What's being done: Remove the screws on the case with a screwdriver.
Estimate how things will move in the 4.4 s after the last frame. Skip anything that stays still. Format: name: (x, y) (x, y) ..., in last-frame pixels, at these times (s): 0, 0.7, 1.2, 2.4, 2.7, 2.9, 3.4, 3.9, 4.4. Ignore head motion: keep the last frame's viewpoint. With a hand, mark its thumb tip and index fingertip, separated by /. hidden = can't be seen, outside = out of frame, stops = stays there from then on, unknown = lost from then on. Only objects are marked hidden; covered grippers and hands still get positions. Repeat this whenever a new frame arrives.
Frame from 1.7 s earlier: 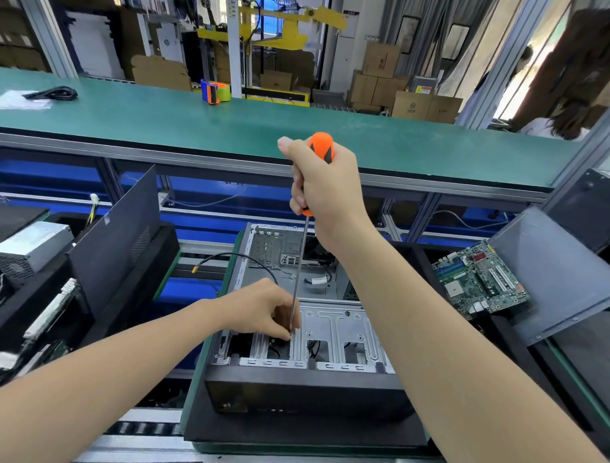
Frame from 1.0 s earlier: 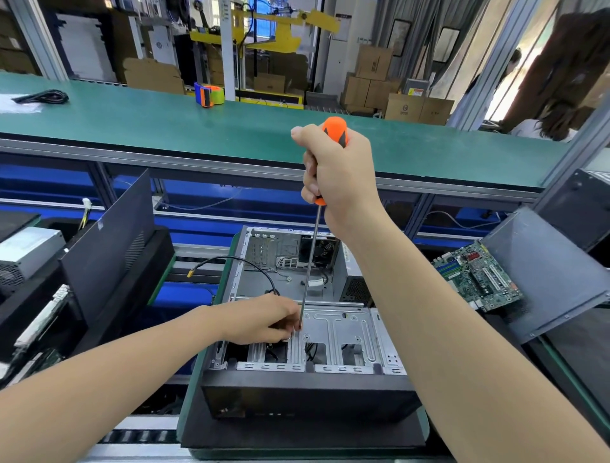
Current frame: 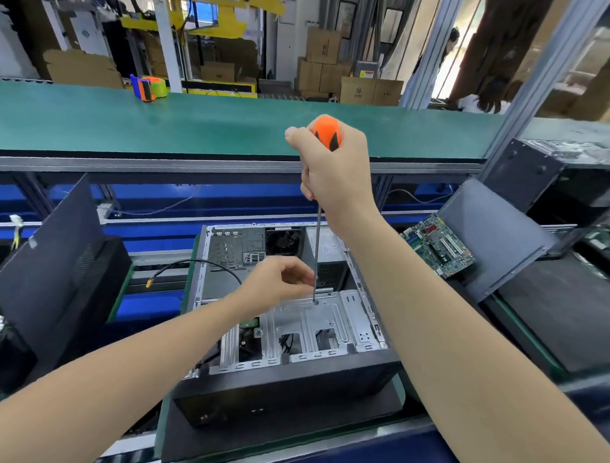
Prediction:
orange and black screwdriver: (319, 204) (481, 218) (478, 278) (411, 132) (239, 193) (167, 206) (151, 220) (160, 214) (146, 220)
left hand: (312, 292)/(314, 281) (403, 289)/(408, 281) (432, 337)/(424, 321) (353, 265)/(346, 267) (253, 288)/(248, 296) (218, 302)/(209, 313) (206, 323)/(194, 327) (205, 322)/(191, 324) (203, 329)/(201, 329)
right hand: (291, 137)/(317, 165) (483, 161)/(498, 192) (461, 271)/(469, 286) (403, 112)/(394, 107) (186, 126)/(196, 104) (94, 144)/(122, 120) (98, 155)/(130, 147) (113, 149)/(146, 147) (108, 166)/(114, 147)

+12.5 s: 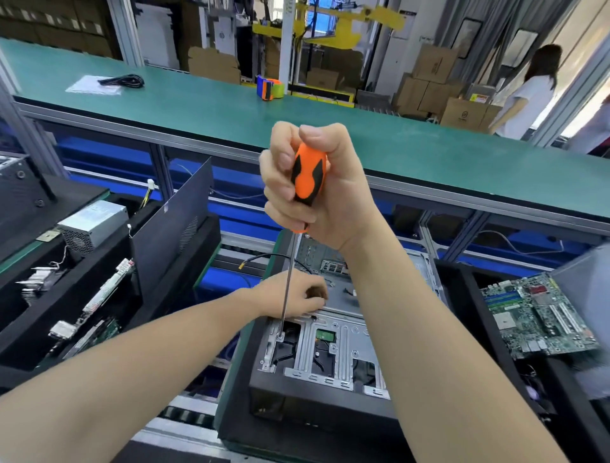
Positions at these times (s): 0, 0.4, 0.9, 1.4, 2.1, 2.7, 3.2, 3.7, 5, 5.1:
orange and black screwdriver: (299, 230) (309, 215) (296, 216) (291, 217) (304, 217) (310, 220) (307, 217) (317, 215) (311, 213) (312, 211)
left hand: (312, 299)/(318, 302) (281, 322)/(298, 329) (288, 329)/(292, 331) (289, 330)/(292, 329) (294, 327)/(298, 325) (294, 330)/(296, 329) (291, 329)/(295, 328) (294, 330)/(297, 330) (294, 324)/(297, 330) (295, 324)/(296, 331)
right hand: (286, 141)/(282, 165) (311, 126)/(301, 159) (312, 106)/(288, 161) (268, 181)/(291, 159) (289, 185)/(307, 161) (298, 184)/(303, 168) (297, 182)/(304, 167) (305, 176)/(313, 169) (305, 184)/(307, 166) (300, 172)/(314, 161)

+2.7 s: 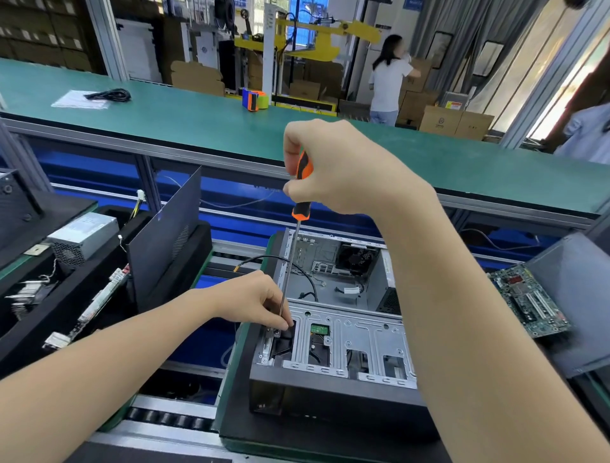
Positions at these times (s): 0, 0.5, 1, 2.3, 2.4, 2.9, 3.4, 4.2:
right hand: (290, 184)/(293, 169) (288, 182)/(294, 168) (295, 177)/(302, 170) (296, 184)/(297, 168) (291, 174)/(303, 164) (296, 170)/(305, 165) (296, 181)/(298, 167) (287, 175)/(293, 165)

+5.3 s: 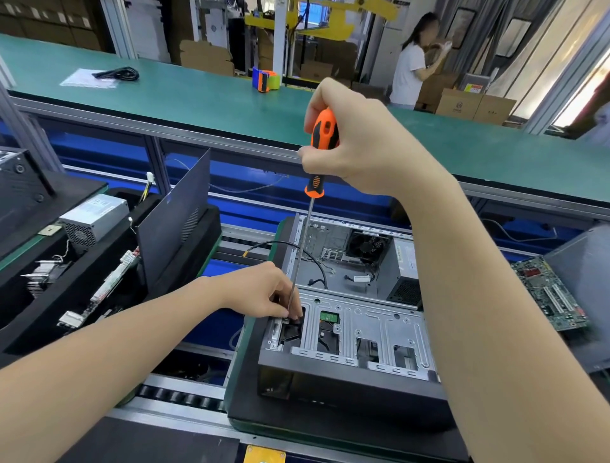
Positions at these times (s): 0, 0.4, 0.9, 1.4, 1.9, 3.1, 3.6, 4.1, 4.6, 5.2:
orange and black screwdriver: (314, 193) (312, 185) (326, 177) (387, 172) (558, 224) (577, 332) outside (437, 281) (348, 278) (323, 267)
small screw: (287, 321) (288, 317) (295, 309) hidden hidden hidden hidden hidden hidden hidden
left hand: (287, 311)/(300, 313) (286, 308)/(299, 313) (298, 310)/(300, 311) (362, 297)/(363, 304) (511, 335)/(517, 339) (509, 420)/(501, 401) (541, 260)/(558, 266) (401, 254)/(406, 257) (342, 246)/(343, 251) (328, 240)/(330, 244)
right hand: (300, 153)/(314, 130) (308, 141)/(315, 131) (326, 131)/(333, 123) (380, 114)/(395, 109) (551, 179)/(556, 155) (569, 303)/(571, 297) outside (461, 301)/(469, 296) (349, 282)/(358, 274) (326, 259)/(332, 261)

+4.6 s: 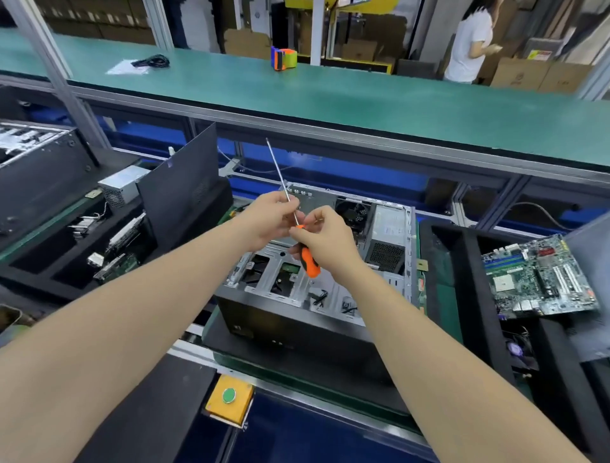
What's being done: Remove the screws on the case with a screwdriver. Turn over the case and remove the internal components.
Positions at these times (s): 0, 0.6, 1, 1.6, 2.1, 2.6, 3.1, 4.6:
orange and black screwdriver: (299, 229) (286, 222) (318, 216) (375, 223) (364, 203) (393, 214) (403, 246) (382, 197)
open black computer case: (322, 282) (322, 282) (322, 282) (326, 278) (323, 276) (328, 259) (330, 253) (321, 255)
left hand: (298, 201)/(300, 206) (294, 198)/(295, 202) (315, 197)/(315, 205) (361, 248)/(345, 266) (360, 255)/(342, 267) (348, 253)/(325, 252) (327, 248)/(312, 242) (290, 253)/(295, 219)
right hand: (295, 231)/(306, 225) (285, 212)/(294, 216) (312, 217)/(306, 212) (366, 230)/(371, 221) (373, 207)/(377, 206) (401, 217)/(407, 215) (410, 256)/(419, 261) (405, 209)/(400, 205)

